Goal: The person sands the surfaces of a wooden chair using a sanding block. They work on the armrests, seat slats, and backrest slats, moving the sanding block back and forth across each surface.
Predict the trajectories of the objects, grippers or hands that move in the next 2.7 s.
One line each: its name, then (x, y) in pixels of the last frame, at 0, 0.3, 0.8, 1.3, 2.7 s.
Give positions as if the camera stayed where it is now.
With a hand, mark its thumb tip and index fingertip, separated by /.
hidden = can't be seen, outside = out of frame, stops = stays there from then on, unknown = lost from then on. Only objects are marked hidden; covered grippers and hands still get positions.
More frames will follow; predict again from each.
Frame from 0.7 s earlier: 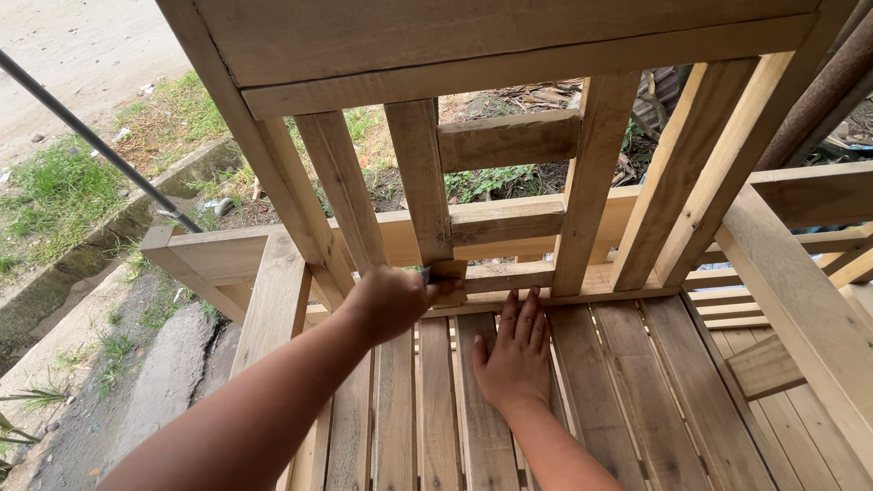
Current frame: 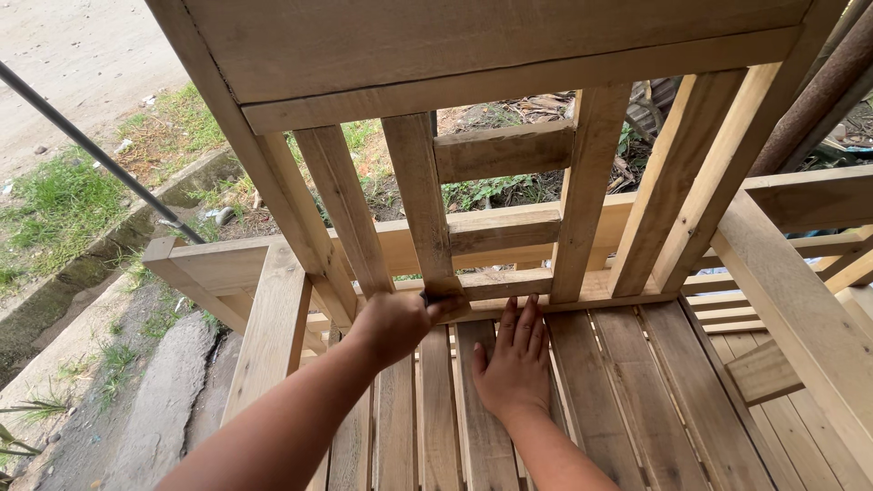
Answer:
small sanding block: (441, 292) (451, 288) (448, 289) (451, 285) (452, 305)
left hand: (420, 313)/(454, 300) (436, 306)/(433, 306) (426, 309)/(457, 298) (427, 307)/(443, 300) (440, 326)/(440, 326)

